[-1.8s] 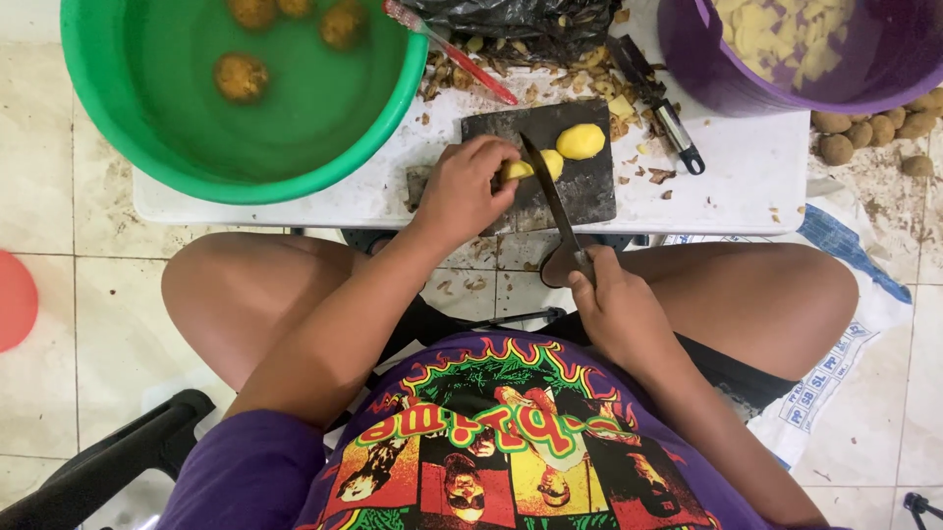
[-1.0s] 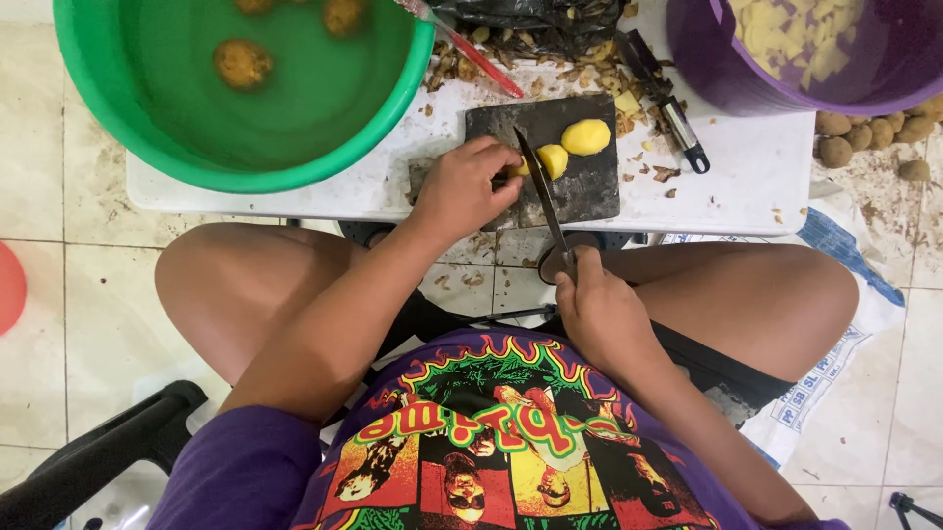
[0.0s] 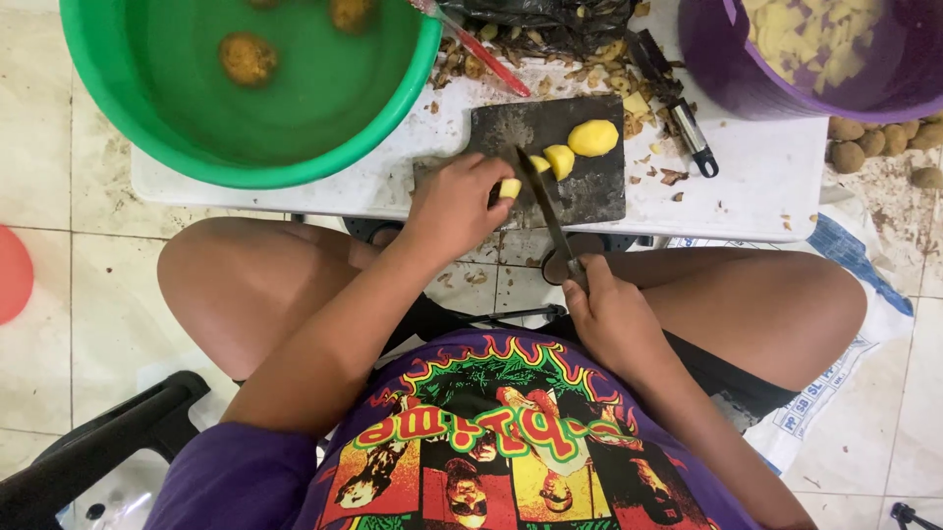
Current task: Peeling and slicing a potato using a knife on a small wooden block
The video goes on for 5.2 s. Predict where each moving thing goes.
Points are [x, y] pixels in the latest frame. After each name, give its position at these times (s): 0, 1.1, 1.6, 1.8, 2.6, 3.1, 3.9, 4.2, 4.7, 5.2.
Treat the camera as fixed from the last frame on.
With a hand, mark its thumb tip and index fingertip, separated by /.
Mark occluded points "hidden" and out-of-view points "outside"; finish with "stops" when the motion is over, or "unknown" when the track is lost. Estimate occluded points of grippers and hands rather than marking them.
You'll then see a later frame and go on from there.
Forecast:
kitchen knife: [553, 225] [579, 225] [611, 239] [618, 244] [552, 232] [552, 230] [553, 232] [550, 235] [562, 252] [556, 242]
small peeled potato wedge: [539, 163] [540, 163] [544, 100] [552, 122] stops
left hand: [506, 204]/[507, 179] [542, 171]/[544, 157] [543, 106]/[538, 99] [541, 129]/[556, 107] [510, 185]/[514, 171] [511, 185]/[515, 171] [513, 186]/[511, 175] [512, 187]/[514, 173] [511, 190]/[528, 171] [511, 187]/[507, 176]
right hand: [568, 288]/[576, 266] [587, 277]/[605, 239] [617, 306]/[634, 278] [620, 304]/[637, 274] [569, 292]/[578, 273] [571, 290]/[580, 275] [572, 294]/[579, 278] [572, 295]/[578, 281] [583, 316]/[594, 302] [575, 302]/[583, 287]

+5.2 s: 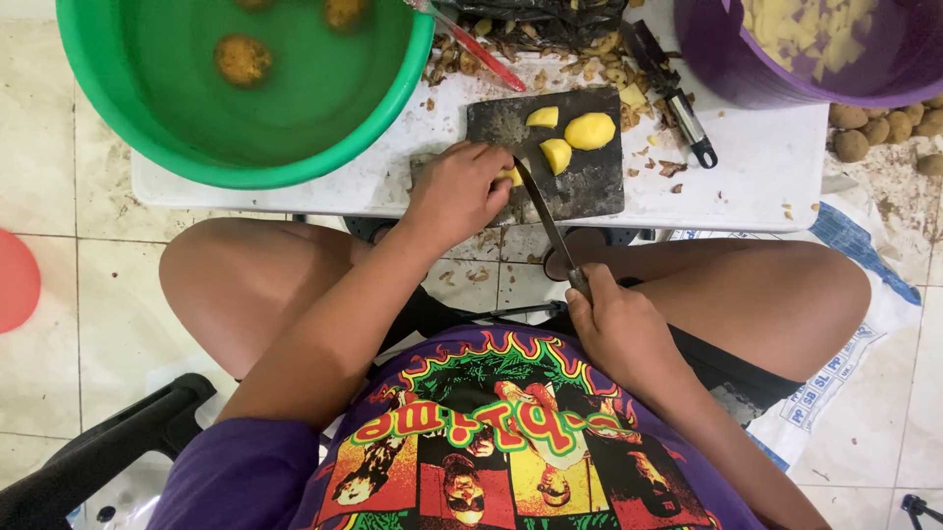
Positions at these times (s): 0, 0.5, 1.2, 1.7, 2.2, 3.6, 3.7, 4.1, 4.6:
right hand: [573, 295]/[582, 281] [567, 298]/[578, 282] [588, 315]/[597, 301] [576, 300]/[584, 283] [573, 297]/[581, 280] [566, 298]/[578, 286] [566, 297]/[578, 287] [570, 301]/[582, 291] [581, 315]/[594, 305]

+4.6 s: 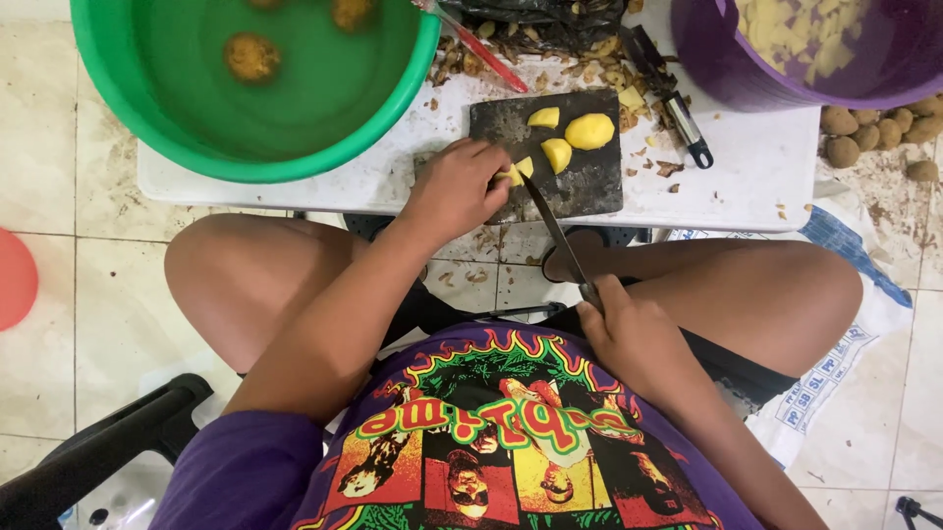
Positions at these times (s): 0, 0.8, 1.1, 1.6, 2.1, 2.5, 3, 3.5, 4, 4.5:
right hand: [581, 309]/[593, 301] [571, 293]/[583, 285] [562, 288]/[575, 282] [570, 299]/[585, 295] [584, 307]/[597, 299] [571, 295]/[583, 287] [567, 290]/[577, 281] [560, 289]/[571, 283] [580, 305]/[593, 296] [574, 299]/[586, 289]

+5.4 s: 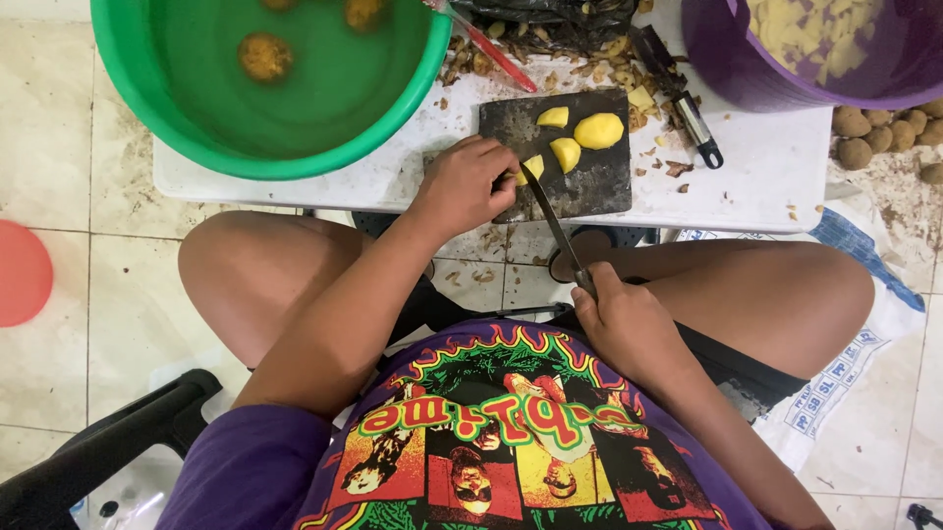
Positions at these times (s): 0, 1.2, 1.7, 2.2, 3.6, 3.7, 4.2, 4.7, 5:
kitchen knife: [558, 233] [554, 231] [553, 233] [557, 238] [556, 236] [555, 235] [554, 238] [567, 251] [567, 235]
right hand: [579, 293]/[588, 283] [569, 291]/[583, 283] [567, 290]/[578, 286] [574, 295]/[584, 283] [571, 293]/[584, 283] [572, 293]/[583, 285] [571, 293]/[585, 289] [587, 312]/[600, 308] [586, 298]/[595, 287]

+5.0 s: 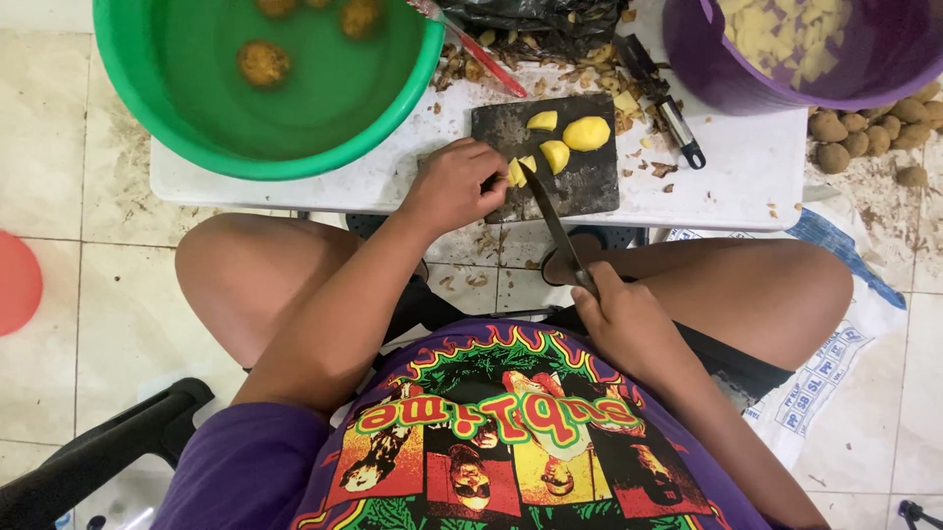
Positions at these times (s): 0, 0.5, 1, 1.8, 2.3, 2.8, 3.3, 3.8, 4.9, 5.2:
kitchen knife: [558, 233] [546, 233] [540, 233] [551, 240] [547, 219] [532, 190] [517, 178] [518, 182] [552, 240] [560, 245]
right hand: [578, 292]/[586, 283] [565, 289]/[575, 283] [552, 282]/[565, 276] [571, 305]/[589, 290] [559, 280]/[570, 250] [553, 249]/[557, 215] [538, 232]/[542, 198] [536, 239]/[541, 207] [579, 307]/[585, 276] [587, 310]/[593, 279]

